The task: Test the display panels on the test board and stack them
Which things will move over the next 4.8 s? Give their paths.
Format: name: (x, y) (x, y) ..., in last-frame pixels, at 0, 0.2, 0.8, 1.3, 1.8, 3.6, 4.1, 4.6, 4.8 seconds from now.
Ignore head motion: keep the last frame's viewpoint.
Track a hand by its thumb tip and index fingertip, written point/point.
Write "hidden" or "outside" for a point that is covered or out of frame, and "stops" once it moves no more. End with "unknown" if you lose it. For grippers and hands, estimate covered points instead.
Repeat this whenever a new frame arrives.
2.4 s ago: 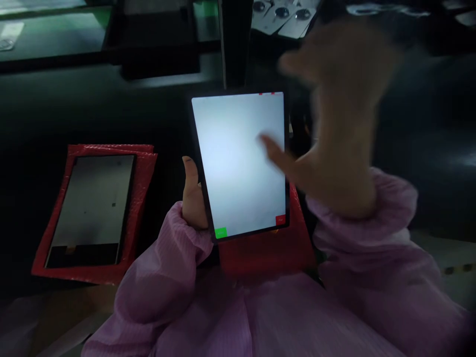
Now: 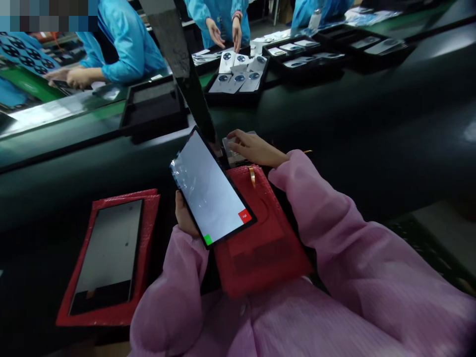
black-framed display panel with silver back: (210, 188) (213, 191) (211, 189) (211, 189) hidden hidden (213, 192) (218, 192) (222, 197)
right hand: (229, 147)/(225, 147) (216, 147)/(219, 169) (238, 154)/(230, 153) (238, 155)/(230, 154) (238, 155)/(230, 154) (235, 151)/(229, 155) (236, 154)/(230, 156) (237, 149)/(229, 150) (233, 136)/(236, 145)

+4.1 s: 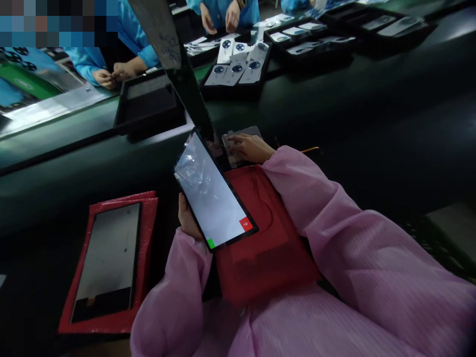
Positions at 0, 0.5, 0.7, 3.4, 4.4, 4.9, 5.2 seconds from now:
black-framed display panel with silver back: (213, 193) (218, 194) (222, 199) (242, 212) stops
gold flex ribbon cable: (264, 200) (264, 200) (264, 200) (264, 200) (283, 200) (280, 194) (274, 189)
left hand: (182, 194)/(196, 183) (183, 192)/(197, 181) (181, 194)/(198, 181) (220, 187)/(239, 178) (212, 186)/(243, 180) stops
right hand: (236, 152)/(229, 154) (237, 147)/(229, 148) (231, 135)/(236, 144) (251, 145)/(254, 153) (268, 279)/(264, 247) (268, 277)/(269, 249) (269, 281)/(271, 250)

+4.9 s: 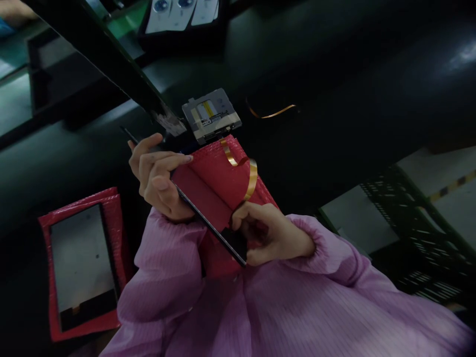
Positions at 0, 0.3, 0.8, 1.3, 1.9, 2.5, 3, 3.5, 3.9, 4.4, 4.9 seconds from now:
black-framed display panel with silver back: (199, 203) (200, 205) (199, 205) (201, 206) (202, 205) (203, 205) (209, 190) (204, 206) (201, 218) (208, 214) (215, 208)
gold flex ribbon cable: (252, 169) (245, 164) (251, 165) (258, 165) (237, 163) (253, 184) stops
left hand: (147, 180)/(195, 164) (146, 182)/(196, 165) (145, 179)/(196, 164) (152, 180)/(196, 163) (153, 182)/(195, 165) (150, 178)/(195, 165) (185, 183)/(186, 131) (197, 220)/(182, 203) (191, 231)/(182, 216) (193, 236)/(193, 223) (204, 237)/(203, 221)
right hand: (237, 264)/(237, 234) (239, 268)/(240, 235) (237, 268)/(240, 235) (247, 241)/(260, 229) (221, 207)/(221, 208) (311, 142)/(303, 158) (233, 236)/(222, 207) unknown

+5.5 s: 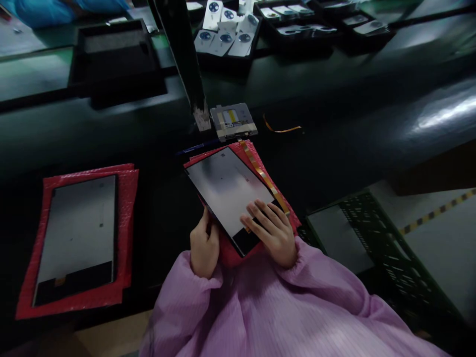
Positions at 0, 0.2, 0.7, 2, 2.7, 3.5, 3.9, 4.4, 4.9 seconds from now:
blue marker pen: (195, 149) (195, 149) (195, 149) (288, 243) (280, 205) (277, 215) (252, 239) (257, 247) (311, 172)
blue pen cap: hidden hidden hidden (254, 258) (215, 229) (225, 240) (229, 253) (231, 259) hidden
left hand: (213, 219)/(210, 203) (215, 218)/(208, 202) (185, 189)/(189, 186) (272, 263)/(263, 256) (219, 227)/(224, 222) (229, 243)/(233, 227) (231, 261)/(239, 251) (222, 256)/(236, 255) (209, 215)/(211, 222)
right hand: (252, 225)/(242, 216) (254, 224)/(246, 216) (263, 233)/(244, 217) (266, 255)/(255, 254) (259, 207)/(260, 213) (265, 214)/(266, 218) (236, 250)/(238, 249) (253, 258)/(249, 255) (301, 176)/(298, 181)

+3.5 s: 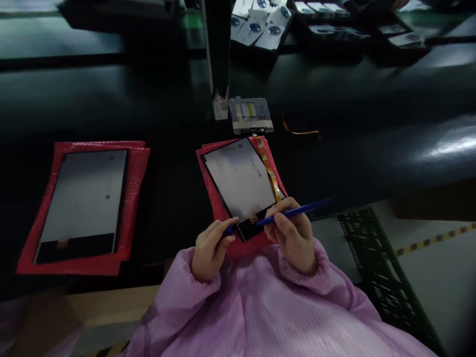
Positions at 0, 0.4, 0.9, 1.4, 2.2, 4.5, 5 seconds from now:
black-framed display panel with silver back: (242, 185) (242, 185) (242, 185) (242, 185) (202, 197) (90, 196) (90, 196)
blue marker pen: (292, 212) (267, 231) (276, 240) (325, 178) hidden (311, 177) (287, 187)
blue pen cap: (229, 231) (232, 244) (236, 249) hidden hidden hidden hidden
red bubble-wrap sleeve: (243, 193) (243, 193) (243, 193) (243, 193) (204, 206) (88, 202) (88, 202)
left hand: (232, 234)/(238, 219) (235, 252)/(242, 243) (228, 244)/(239, 246) (215, 204)/(215, 212) (174, 211)/(171, 196) unknown
right hand: (275, 211)/(274, 215) (242, 241)/(243, 240) (260, 251)/(255, 248) (312, 180)/(308, 185) unknown

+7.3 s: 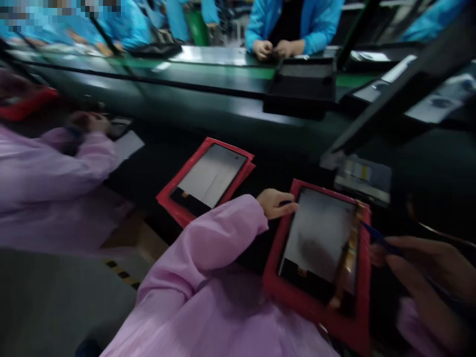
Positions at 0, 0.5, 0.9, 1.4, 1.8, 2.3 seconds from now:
blue marker pen: (405, 260) (381, 323) (361, 310) (398, 329) (370, 311) (362, 307)
blue pen cap: hidden (288, 209) (287, 209) (303, 223) (310, 250) (316, 265)
left hand: (303, 207)/(283, 210) (306, 214)/(283, 214) (304, 213)/(284, 214) (304, 220)/(299, 229) (313, 247)/(307, 257) (320, 265)/(305, 268)
right hand: (377, 259)/(381, 250) (347, 285)/(351, 303) (333, 278)/(340, 299) (364, 297)/(364, 297) (334, 278)/(340, 279) (325, 277)/(329, 275)

